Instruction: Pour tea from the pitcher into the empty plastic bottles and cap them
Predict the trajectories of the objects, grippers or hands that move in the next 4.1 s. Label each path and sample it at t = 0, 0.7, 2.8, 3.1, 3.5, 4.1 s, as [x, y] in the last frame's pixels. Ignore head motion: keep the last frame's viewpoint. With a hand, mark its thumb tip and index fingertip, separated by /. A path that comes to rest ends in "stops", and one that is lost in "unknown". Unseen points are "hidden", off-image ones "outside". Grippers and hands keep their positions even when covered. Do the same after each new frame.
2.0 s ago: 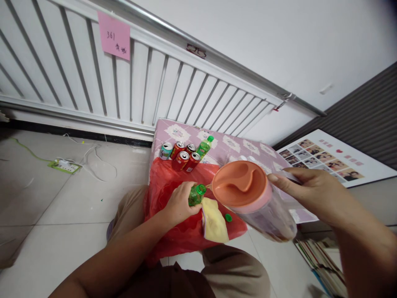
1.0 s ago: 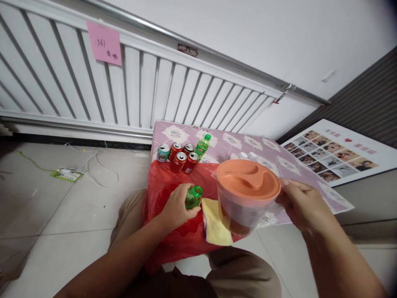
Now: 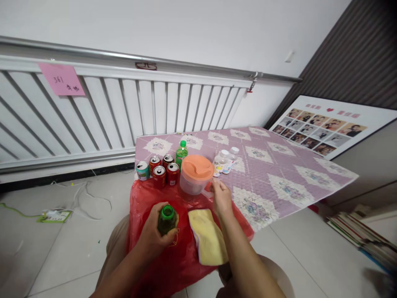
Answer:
green bottle cap: [227, 227] [229, 228] hidden [207, 207] [177, 208] [168, 208]
right hand: [213, 178]/[209, 183] [229, 228]/[229, 219] unknown

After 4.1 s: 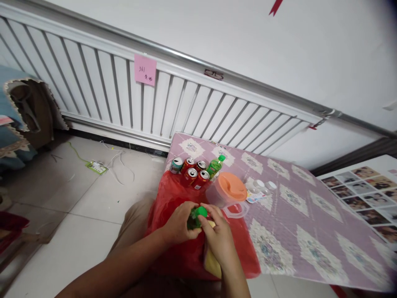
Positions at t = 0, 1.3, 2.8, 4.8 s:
yellow cloth: [211, 258] [211, 258] [211, 258] [204, 215]
right hand: [201, 215]/[198, 206] [201, 215]/[205, 202] [203, 216]/[202, 206] [205, 206]/[203, 195]

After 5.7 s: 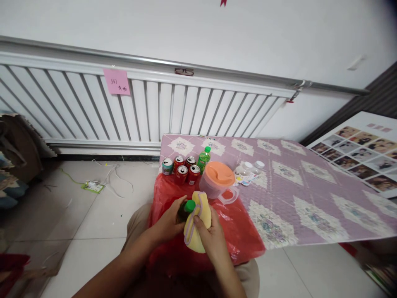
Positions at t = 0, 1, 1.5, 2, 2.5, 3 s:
yellow cloth: [198, 221] [195, 218] [205, 214] [198, 213] [211, 212] [197, 212]
right hand: [197, 215]/[200, 201] [193, 214]/[200, 200] [202, 212]/[210, 200] [193, 211]/[201, 196] [207, 206]/[214, 198] [194, 210]/[201, 194]

